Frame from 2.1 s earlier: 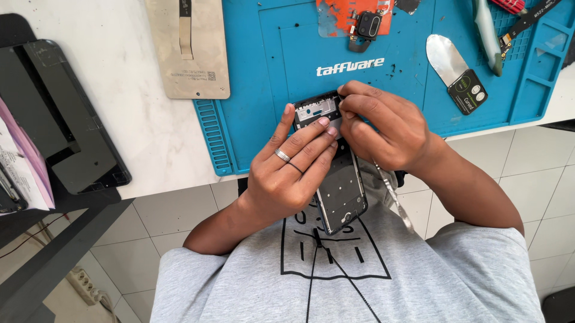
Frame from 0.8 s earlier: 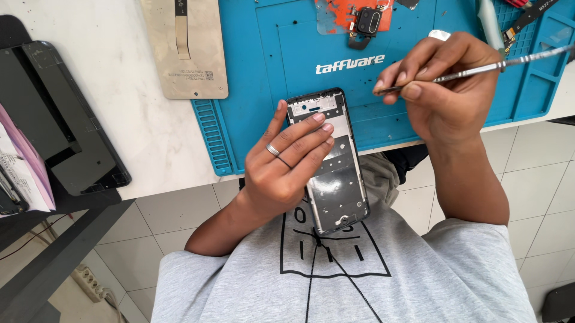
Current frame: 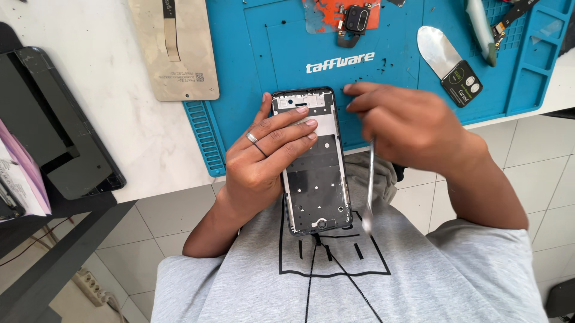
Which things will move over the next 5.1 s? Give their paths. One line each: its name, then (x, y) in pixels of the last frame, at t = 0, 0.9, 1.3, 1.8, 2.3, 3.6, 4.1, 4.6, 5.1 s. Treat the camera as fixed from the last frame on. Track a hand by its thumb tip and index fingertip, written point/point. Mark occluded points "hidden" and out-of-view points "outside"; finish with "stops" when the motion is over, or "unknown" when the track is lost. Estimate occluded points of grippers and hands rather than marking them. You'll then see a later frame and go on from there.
black and silver phone frame: (312, 160) (308, 163) (306, 164) (299, 163) (291, 171) (287, 175) stops
thin metal spudger tool: (372, 161) (481, 77) (479, 95) (458, 164) (404, 173) (407, 166) (398, 161) (406, 166) (399, 163)
left hand: (305, 141)/(314, 137) (300, 144)/(314, 141) (299, 144)/(313, 142) (285, 140)/(301, 135) (289, 145)/(301, 144) (288, 143)/(296, 149) (289, 144)/(300, 150) (289, 144)/(293, 151) (292, 142)/(298, 143)
right hand: (375, 116)/(377, 134) (400, 78)/(459, 91) (417, 65)/(443, 98) (380, 130)/(393, 135) (354, 126)/(355, 137) (343, 131)/(354, 141) (331, 129)/(345, 135) (344, 131)/(355, 143) (335, 132)/(346, 139)

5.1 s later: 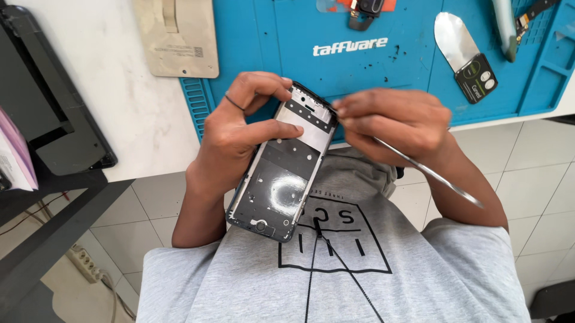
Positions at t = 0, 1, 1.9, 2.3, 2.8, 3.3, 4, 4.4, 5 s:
thin metal spudger tool: (405, 157) (405, 132) (400, 123) (411, 152) (384, 157) (401, 166) (386, 155) (381, 150) (410, 172)
left hand: (294, 128)/(300, 129) (295, 131)/(299, 125) (295, 129)/(300, 127) (295, 132)/(299, 125) (296, 130)/(300, 126) (298, 137)/(298, 127) (296, 130)/(297, 126) (296, 130)/(298, 127) (296, 142)/(295, 132)
right hand: (339, 120)/(351, 129) (328, 103)/(341, 117) (322, 95)/(332, 112) (336, 110)/(348, 128) (326, 103)/(337, 121) (339, 121)/(347, 134) (323, 109)/(336, 120) (320, 102)/(330, 118) (351, 126)/(357, 143)

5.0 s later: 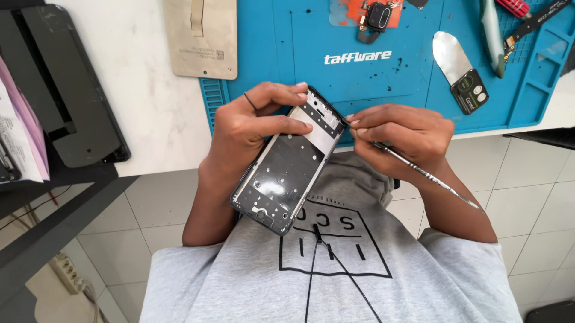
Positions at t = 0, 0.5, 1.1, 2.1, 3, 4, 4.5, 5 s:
thin metal spudger tool: (413, 166) (404, 160) (392, 152) (400, 160) (391, 154) (408, 136) (355, 149) (356, 151)
left hand: (307, 137)/(308, 126) (308, 136)/(308, 125) (308, 131)/(310, 124) (307, 132)/(307, 121) (306, 129)/(308, 122) (309, 128)/(308, 120) (307, 117)/(310, 119) (307, 117)/(309, 120)
right hand: (358, 124)/(364, 140) (346, 115)/(357, 132) (339, 105)/(345, 123) (340, 111)/(349, 125) (336, 105)/(344, 123) (346, 87)/(351, 105) (320, 102)/(329, 109) (328, 94)/(333, 111)

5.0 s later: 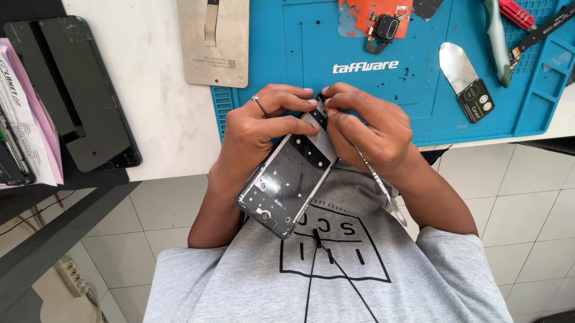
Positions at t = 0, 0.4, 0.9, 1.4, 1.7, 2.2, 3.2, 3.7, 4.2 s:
black and silver phone frame: (295, 165) (296, 166) (296, 164) (296, 165) (295, 165) (298, 165) (303, 164) (306, 169) (304, 182)
thin metal spudger tool: (364, 161) (467, 151) (378, 151) (361, 164) (369, 164) (418, 133) (516, 68) (487, 53) (307, 106)
left hand: (316, 127)/(317, 130) (319, 133)/(318, 129) (319, 129)/(320, 128) (317, 129)/(318, 130) (317, 129)/(316, 130) (319, 129)/(319, 130) (323, 131)/(322, 126) (329, 148)/(323, 135) (350, 164)/(356, 163)
right hand: (337, 105)/(341, 121) (392, 83)/(412, 108) (330, 107)/(336, 120) (331, 116)/(339, 128) (335, 112)/(343, 124) (361, 94)/(377, 110) (499, 68)/(465, 77) (461, 69)/(424, 81) (354, 127)/(356, 130)

